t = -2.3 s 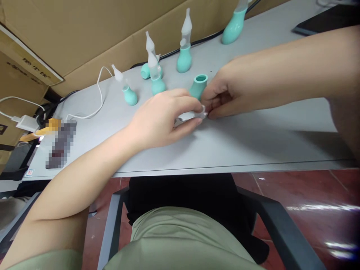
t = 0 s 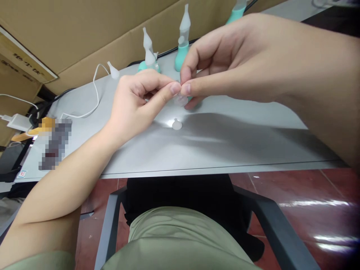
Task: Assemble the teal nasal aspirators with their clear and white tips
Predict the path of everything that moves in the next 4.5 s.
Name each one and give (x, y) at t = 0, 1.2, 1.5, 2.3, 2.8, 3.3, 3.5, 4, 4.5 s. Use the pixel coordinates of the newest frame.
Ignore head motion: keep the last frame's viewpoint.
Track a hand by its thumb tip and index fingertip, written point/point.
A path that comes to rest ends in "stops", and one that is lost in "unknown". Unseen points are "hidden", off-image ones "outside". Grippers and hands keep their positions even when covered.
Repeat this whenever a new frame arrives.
teal aspirator bulb: (192, 103) (192, 103) (192, 103) (192, 103) (192, 103) (192, 103) (183, 96) (172, 101) (170, 100)
clear plastic aspirator chamber: (182, 95) (178, 89) (178, 89) (183, 72) (199, 60) (198, 63) (194, 61) (185, 63) (188, 61)
left hand: (192, 79)/(175, 94) (184, 95)/(178, 98) (189, 93)/(174, 98) (191, 103)/(179, 74) (182, 98)/(174, 96) (178, 99)/(170, 99) (182, 98)/(172, 90) (188, 99)/(181, 100) (186, 100)/(175, 105)

